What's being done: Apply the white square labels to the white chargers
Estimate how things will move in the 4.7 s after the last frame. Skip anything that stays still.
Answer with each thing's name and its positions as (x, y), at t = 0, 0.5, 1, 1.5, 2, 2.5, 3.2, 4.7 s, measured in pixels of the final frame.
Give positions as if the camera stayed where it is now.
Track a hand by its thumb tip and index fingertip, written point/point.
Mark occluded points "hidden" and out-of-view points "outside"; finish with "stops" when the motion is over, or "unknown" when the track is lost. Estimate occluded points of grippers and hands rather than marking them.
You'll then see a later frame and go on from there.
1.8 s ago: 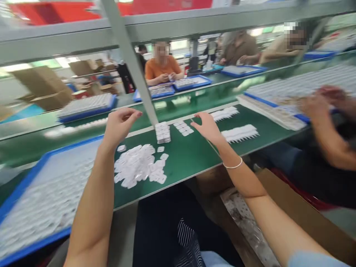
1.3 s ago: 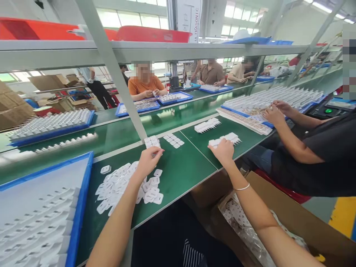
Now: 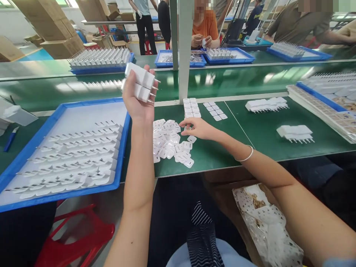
pair of white chargers: (140, 83) (144, 85) (149, 87) (153, 89) (153, 89) (154, 89) (161, 91) (201, 121)
small stack of white square labels: hidden hidden hidden hidden (171, 130) (179, 125) (181, 128) (203, 121)
left hand: (132, 72)/(141, 69) (138, 76)/(146, 74) (143, 77)/(150, 74) (148, 78)/(154, 74) (149, 79)/(155, 76) (150, 79)/(153, 73) (160, 82)/(163, 80) (206, 130)/(205, 126)
right hand: (181, 134)/(179, 127) (168, 135)/(167, 126) (170, 135)/(169, 127) (169, 137)/(171, 126) (170, 137)/(169, 131) (182, 128)/(176, 127) (183, 130)/(175, 129) (204, 125)/(200, 123)

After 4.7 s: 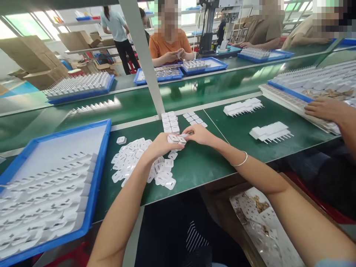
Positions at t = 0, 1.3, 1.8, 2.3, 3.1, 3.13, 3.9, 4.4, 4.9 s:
pair of white chargers: (176, 139) (178, 141) (185, 145) (186, 144) (181, 138) (180, 137) (171, 130) (172, 133) (175, 134)
small stack of white square labels: (184, 135) (186, 134) (187, 132) (187, 133) (180, 129) (180, 128) (172, 120) (166, 119) (168, 119)
left hand: (185, 147)/(184, 142) (187, 149)/(186, 143) (193, 155)/(193, 144) (195, 152)/(193, 143) (188, 147)/(187, 139) (188, 146)/(187, 138) (183, 136)/(180, 125) (181, 134)/(177, 121) (183, 136)/(180, 121)
right hand: (186, 139)/(182, 138) (189, 136)/(185, 136) (190, 134)/(187, 135) (189, 134)/(187, 136) (184, 130)/(176, 129) (184, 129)/(175, 128) (189, 112)/(182, 110) (186, 117)/(186, 118) (187, 126)/(186, 120)

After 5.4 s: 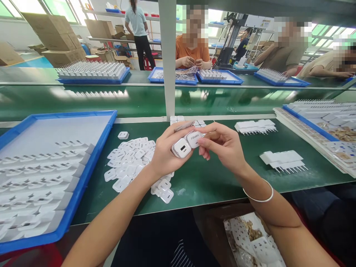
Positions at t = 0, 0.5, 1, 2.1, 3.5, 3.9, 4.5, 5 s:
pair of white chargers: (187, 145) (187, 145) (188, 147) (190, 149) (195, 159) (196, 160) (195, 155) (194, 155)
small stack of white square labels: (184, 126) (184, 127) (185, 127) (191, 133) hidden hidden (197, 140) (195, 139)
white square label: (196, 139) (195, 139) (195, 140) (198, 147) hidden hidden (203, 155) (201, 154)
white square label: hidden hidden hidden (204, 136) (193, 158) (194, 159) (189, 154) (189, 155)
left hand: (195, 147)/(198, 130) (195, 148)/(199, 131) (195, 148)/(200, 132) (199, 157)/(201, 146) (202, 167)/(203, 161) (202, 167)/(204, 165) (205, 166)/(206, 156) (206, 165)/(207, 154)
right hand: (198, 143)/(196, 134) (197, 143)/(199, 129) (196, 142)/(201, 135) (205, 135)/(200, 129) (192, 159)/(195, 153) (193, 160)/(199, 149) (199, 150)/(206, 140) (195, 159)/(203, 144)

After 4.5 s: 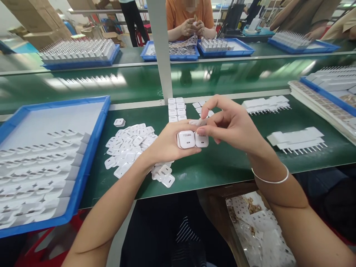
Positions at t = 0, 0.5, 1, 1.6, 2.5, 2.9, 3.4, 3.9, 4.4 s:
pair of white chargers: (193, 139) (192, 140) (191, 136) (181, 129) (128, 220) (76, 130) (83, 134) (84, 133) (81, 135)
small stack of white square labels: (195, 122) (192, 122) (190, 120) hidden hidden outside (60, 257) (91, 238) (103, 234)
white square label: (202, 139) (200, 138) (199, 135) (188, 124) (139, 214) hidden hidden hidden hidden
white square label: (187, 139) (187, 140) (183, 136) (176, 134) (117, 231) hidden hidden hidden hidden
left hand: (204, 151)/(206, 140) (205, 150)/(206, 138) (202, 147)/(203, 133) (193, 134)/(194, 112) (144, 226)/(65, 204) outside (104, 265)/(67, 249) (120, 254)/(99, 233) (125, 254)/(113, 228)
right hand: (196, 134)/(205, 122) (193, 144)/(201, 126) (196, 127)/(203, 121) (184, 125)/(178, 119) (130, 205)/(114, 195) (64, 131)/(67, 120) (69, 135)/(73, 130) (68, 128)/(71, 121) (50, 146)/(57, 140)

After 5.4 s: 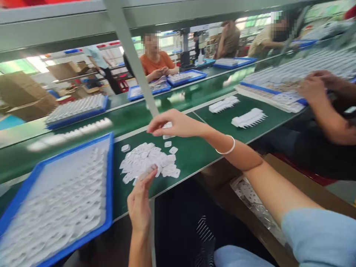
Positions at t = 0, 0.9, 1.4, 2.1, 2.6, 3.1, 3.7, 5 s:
pair of white chargers: (239, 122) (238, 124) (166, 124) (162, 128) (170, 130) (169, 129) (168, 129) (171, 132)
small stack of white square labels: (146, 173) (168, 118) hidden hidden (169, 120) (169, 119) hidden hidden
white square label: hidden hidden hidden hidden hidden (174, 116) (172, 123) (173, 127)
left hand: (144, 182)/(156, 173) (175, 120)/(178, 121) (169, 123)/(172, 122) (166, 124)/(165, 123) (181, 133)/(178, 126) (179, 131)/(175, 122) (177, 130)/(174, 119) (176, 132)/(176, 121)
right hand: (156, 132)/(152, 131) (232, 126)/(241, 119) (168, 131)/(165, 117) (169, 134)/(166, 121) (172, 117)/(171, 118) (172, 115)/(175, 115) (175, 122)/(171, 119) (172, 128)/(176, 119)

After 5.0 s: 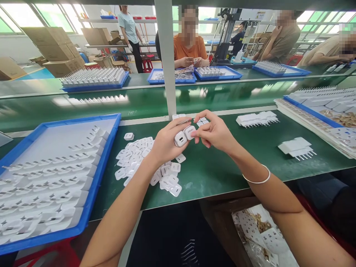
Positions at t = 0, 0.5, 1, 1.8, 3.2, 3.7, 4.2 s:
small stack of white square labels: hidden hidden hidden hidden (194, 121) (192, 122) (186, 120)
white square label: hidden hidden hidden hidden hidden (198, 120) (188, 137)
left hand: (191, 140)/(195, 126) (190, 140)/(195, 127) (191, 140)/(196, 127) (196, 140)/(196, 128) (197, 145)/(195, 132) (195, 143)/(194, 131) (195, 138)/(195, 127)
right hand: (189, 134)/(196, 124) (189, 137)/(199, 124) (190, 139)/(198, 125) (190, 135)/(200, 126) (194, 125)/(192, 118) (199, 120)/(196, 119) (190, 137)/(190, 131)

